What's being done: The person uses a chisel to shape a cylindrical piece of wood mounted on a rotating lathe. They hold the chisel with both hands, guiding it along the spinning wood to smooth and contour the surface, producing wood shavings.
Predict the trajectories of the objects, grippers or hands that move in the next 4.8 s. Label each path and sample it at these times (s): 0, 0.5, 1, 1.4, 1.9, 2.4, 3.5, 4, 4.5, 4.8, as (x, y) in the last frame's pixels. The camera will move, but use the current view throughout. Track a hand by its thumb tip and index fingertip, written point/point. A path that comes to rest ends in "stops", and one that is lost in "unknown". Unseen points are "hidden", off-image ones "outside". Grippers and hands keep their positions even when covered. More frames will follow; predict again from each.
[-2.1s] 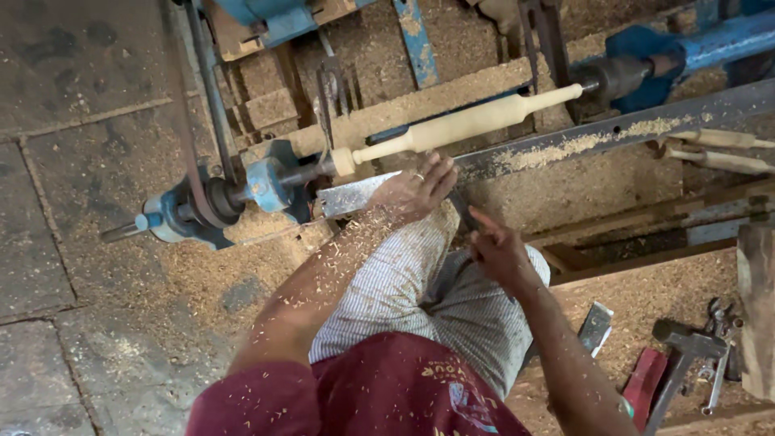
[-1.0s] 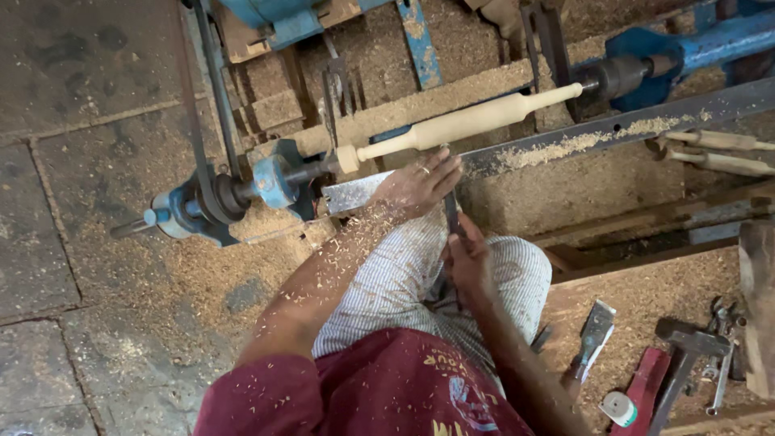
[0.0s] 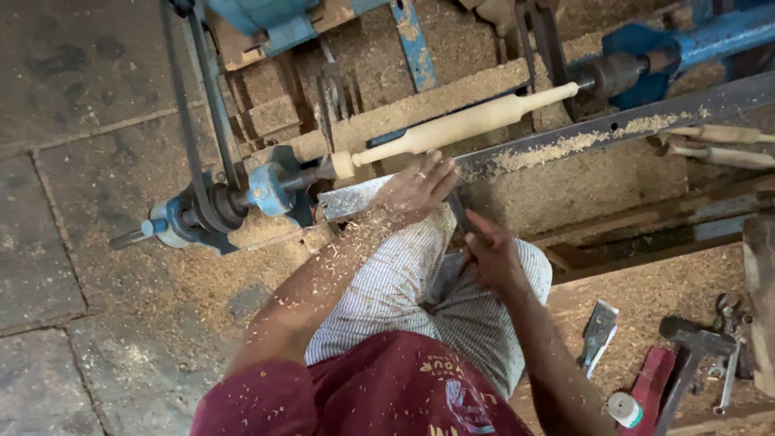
narrow dark steel chisel: (461, 218) (452, 220) (469, 218) (452, 217) (455, 214) (470, 205) (563, 365) (567, 339) stops
wide chisel with wooden handle: (589, 357) (589, 357) (589, 357) (589, 357) (589, 357) (589, 357) (589, 357) (595, 343) (605, 259) (506, 211)
left hand: (433, 186)/(450, 171) (436, 190)/(460, 167) (437, 188)/(449, 171) (433, 192)/(455, 169) (437, 187)/(448, 167) (429, 186)/(435, 164) (441, 95)/(416, 104) (533, 128)/(524, 92) (449, 201)/(445, 166) (418, 228)/(431, 200)
right hand: (468, 236)/(466, 215) (450, 238)/(455, 214) (477, 235)/(472, 211) (455, 239)/(457, 216) (464, 237)/(463, 214) (474, 221)/(466, 201) (535, 376)/(544, 362) (569, 360)/(569, 357) (559, 304)/(562, 292) (484, 255)/(483, 243)

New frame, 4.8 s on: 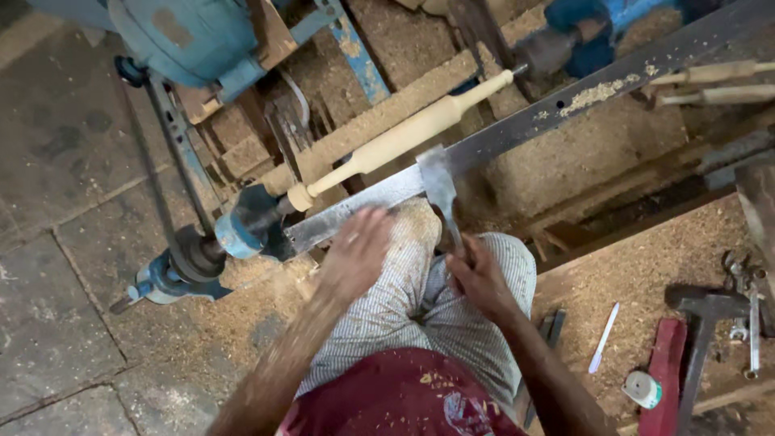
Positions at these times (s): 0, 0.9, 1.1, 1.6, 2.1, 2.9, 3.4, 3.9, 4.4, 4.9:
wide chisel with wooden handle: (451, 220) (443, 206) (447, 204) (455, 201) (462, 198) (460, 200) (444, 206) (430, 217) (413, 230) (402, 231)
left hand: (382, 244)/(388, 216) (419, 199)/(435, 170) (425, 198)/(439, 169) (432, 194)/(448, 163) (439, 195)/(454, 164) (438, 191)/(452, 163) (425, 199)/(439, 170) (410, 206)/(424, 178) (400, 216)/(411, 188) (390, 222)/(393, 195)
right hand: (452, 262)/(454, 248) (448, 249)/(461, 222) (450, 247)/(462, 220) (457, 242)/(471, 214) (464, 241)/(476, 211) (460, 242)/(477, 211) (445, 247)/(462, 217) (431, 256)/(452, 224) (415, 265)/(433, 232) (420, 266)/(424, 243)

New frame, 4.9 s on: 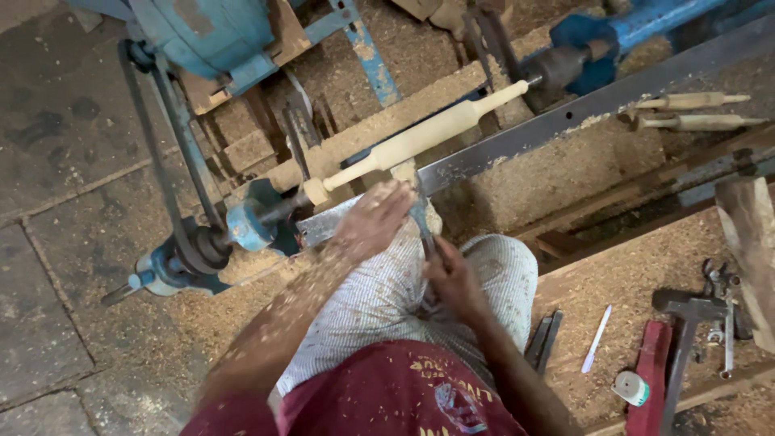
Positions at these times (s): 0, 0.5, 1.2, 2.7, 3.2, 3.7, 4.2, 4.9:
wide chisel with wooden handle: (421, 225) (500, 215) (501, 186) (463, 205) (457, 212) (447, 219) (441, 222) (417, 238)
left hand: (403, 219)/(409, 192) (463, 164)/(460, 142) (459, 185)/(470, 158) (426, 197)/(430, 172) (422, 197)/(424, 176) (411, 207)/(415, 183) (407, 207)/(408, 187) (388, 227)/(401, 203)
right hand: (434, 262)/(436, 240) (527, 227)/(495, 238) (517, 220)/(513, 195) (475, 237)/(476, 207) (466, 242)/(469, 211) (456, 246)/(460, 215) (447, 250)/(453, 219) (436, 254)/(413, 268)

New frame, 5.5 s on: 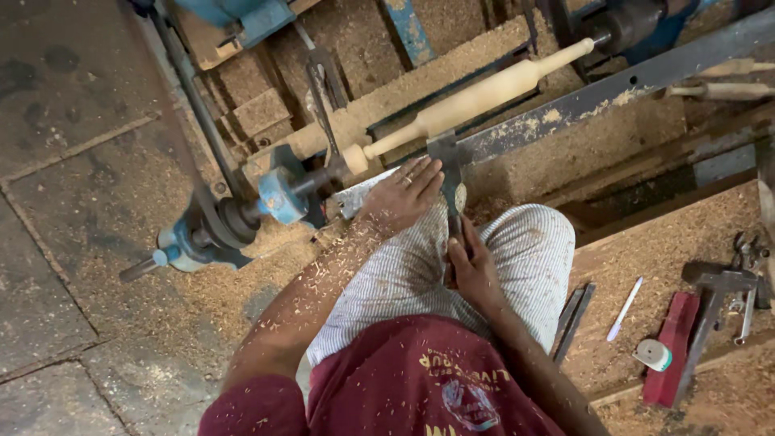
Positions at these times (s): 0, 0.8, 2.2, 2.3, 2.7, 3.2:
wide chisel with wooden handle: (453, 210) (454, 202) (463, 190) (462, 190) (465, 189) (469, 188)
left hand: (429, 199)/(435, 173) (432, 192)/(439, 169) (442, 185)/(446, 161) (443, 184)/(447, 160) (442, 183)/(450, 159) (448, 179)/(454, 155)
right hand: (452, 241)/(457, 212) (457, 238)/(463, 213) (465, 228)/(475, 205) (465, 229)/(475, 206) (466, 227)/(475, 202) (471, 225)/(478, 200)

